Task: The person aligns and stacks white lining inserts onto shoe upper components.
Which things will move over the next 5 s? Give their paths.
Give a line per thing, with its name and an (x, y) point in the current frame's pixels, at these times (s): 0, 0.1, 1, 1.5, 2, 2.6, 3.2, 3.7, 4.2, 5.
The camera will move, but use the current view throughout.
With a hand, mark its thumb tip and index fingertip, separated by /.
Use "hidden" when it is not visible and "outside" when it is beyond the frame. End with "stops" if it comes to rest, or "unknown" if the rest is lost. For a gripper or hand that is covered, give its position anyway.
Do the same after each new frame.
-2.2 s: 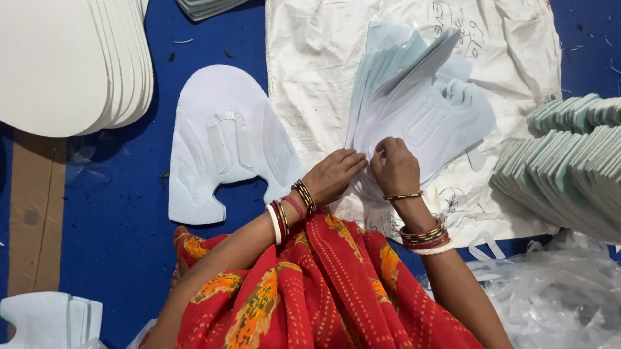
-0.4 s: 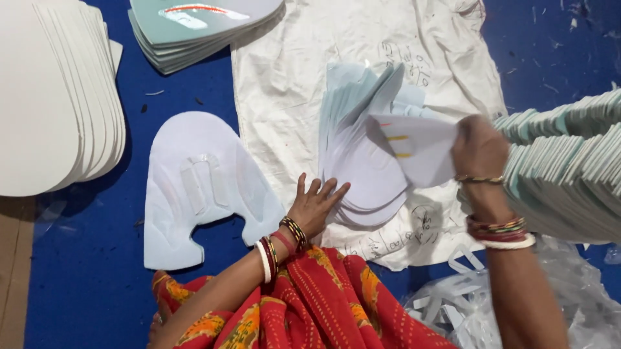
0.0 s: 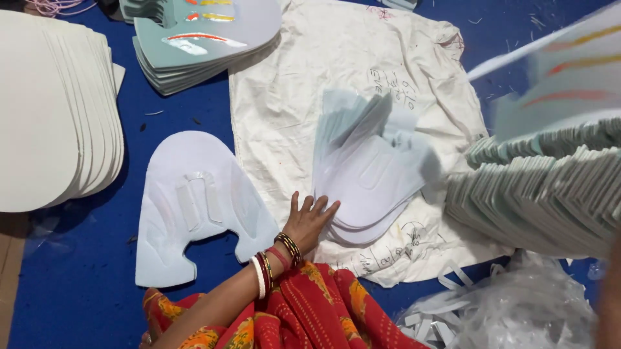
white and pale blue shoe upper: (372, 152) (367, 151) (202, 93) (219, 203) (216, 196) (214, 192) (205, 188) stops
white U-shaped lining insert: hidden hidden hidden hidden hidden hidden (449, 328) (461, 341) (357, 224) (186, 242)
left hand: (310, 226)/(339, 201) (312, 227)/(340, 199) (276, 258)/(158, 187) (156, 225)/(155, 189) (163, 220)/(149, 189) (179, 222)/(153, 199) unknown

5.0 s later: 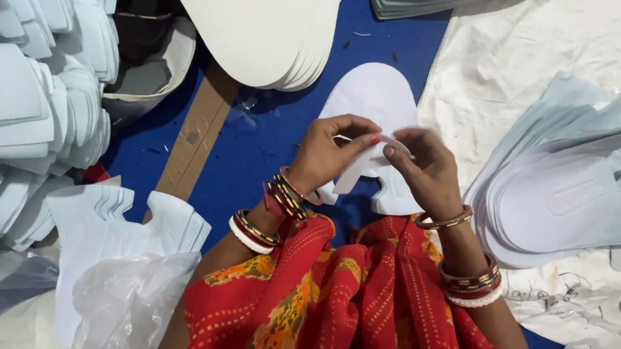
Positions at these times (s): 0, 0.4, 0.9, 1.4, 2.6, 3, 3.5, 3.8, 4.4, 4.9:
white and pale blue shoe upper: (568, 199) (568, 199) (568, 199) (568, 199) (568, 199) (568, 199) (568, 199) (568, 199) (568, 199) (594, 194)
white U-shaped lining insert: (367, 155) (367, 154) (368, 146) (369, 134) (366, 135) (369, 133) (356, 133) stops
left hand: (375, 140)/(377, 126) (360, 129)/(360, 123) (358, 128)/(362, 124) (362, 119)/(370, 109) (361, 123)/(368, 111) (363, 127)/(372, 111) (364, 141)/(364, 107) (357, 142)/(358, 113) (388, 156)/(388, 119) (501, 196)/(529, 180)
right hand: (389, 151)/(397, 137) (388, 143)/(385, 145) (388, 134)/(387, 127) (384, 128)/(384, 113) (381, 134)/(381, 116) (383, 136)/(385, 118) (361, 145)/(381, 116) (378, 140)/(390, 119) (514, 169)/(527, 175) (532, 187)/(526, 188)

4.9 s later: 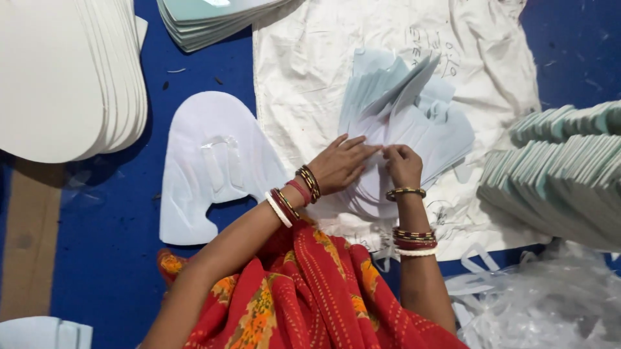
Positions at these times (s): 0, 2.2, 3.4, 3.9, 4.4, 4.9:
white and pale blue shoe upper: (427, 138) outside (228, 155) (230, 145) stops
left hand: (364, 167)/(378, 145) (401, 170)/(384, 58) (158, 153)/(145, 116) (196, 180)/(169, 145) (176, 190)/(170, 175) (153, 176)/(152, 165)
right hand: (388, 149)/(386, 151) outside (276, 151)/(269, 143) (278, 157)/(280, 142) (292, 159)/(296, 153) (391, 263)/(400, 257)

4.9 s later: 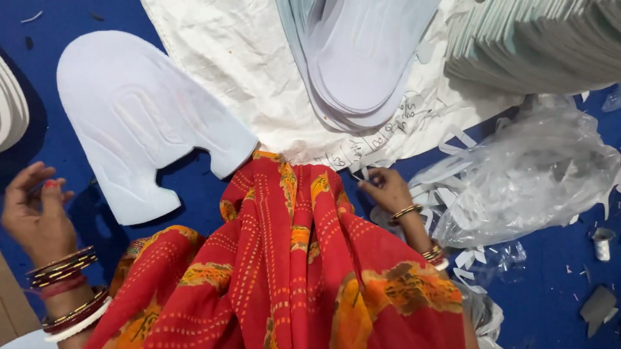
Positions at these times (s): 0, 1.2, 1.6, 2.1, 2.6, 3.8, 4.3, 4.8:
white U-shaped lining insert: (363, 174) outside outside (7, 180) (17, 177) (90, 117) stops
left hand: (54, 185)/(44, 173) (112, 167)/(110, 149) (108, 149)/(108, 135) (105, 123)/(86, 105) (104, 122)/(99, 111) (137, 142)/(123, 112) (267, 119)/(277, 105) (290, 115)/(299, 101)
right hand: (364, 183)/(372, 173) (166, 152)/(155, 140) (151, 123)/(154, 119) (132, 95)/(137, 91) (130, 101)/(127, 97) (215, 103)/(210, 77) (319, 57)/(332, 56) (319, 101)/(323, 99)

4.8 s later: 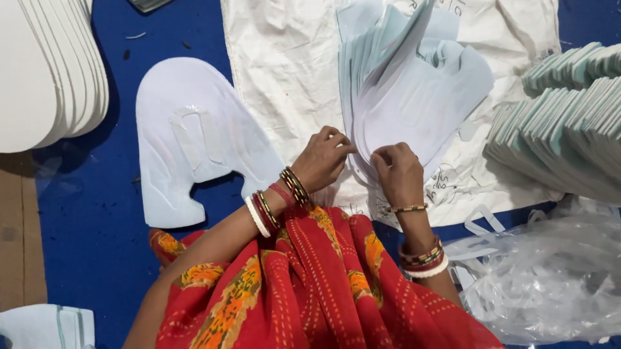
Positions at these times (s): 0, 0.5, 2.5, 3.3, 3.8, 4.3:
white and pale blue shoe upper: (422, 109) (419, 104) hidden hidden (243, 2) (207, 123)
left hand: (343, 160)/(355, 150) (347, 173)/(365, 158) (336, 183)/(369, 159) (368, 150)/(387, 71) (160, 189)/(156, 126) (137, 189)/(128, 116)

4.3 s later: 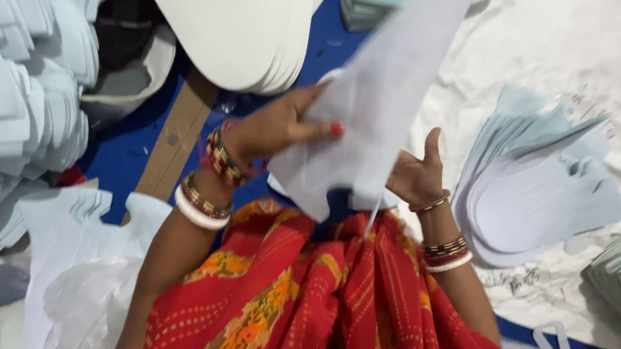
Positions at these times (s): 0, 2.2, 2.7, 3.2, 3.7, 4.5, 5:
white and pale blue shoe upper: (374, 111) (345, 118) stops
white U-shaped lining insert: hidden (546, 344) (400, 172) (350, 133) (353, 137) (349, 133) (341, 122)
white U-shaped lining insert: hidden (560, 347) (438, 161) (425, 138) stops
left hand: (338, 130)/(353, 79) (275, 119)/(282, 111) (397, 196)/(412, 190) (338, 141)/(323, 111) (333, 127)/(336, 120) (340, 124)/(340, 112) (335, 141)/(338, 106)
right hand: (446, 127)/(373, 136) outside (452, 196)/(447, 194) (438, 151)/(464, 128) (369, 134)/(373, 123) (362, 123)/(368, 115) (347, 151)/(354, 118)

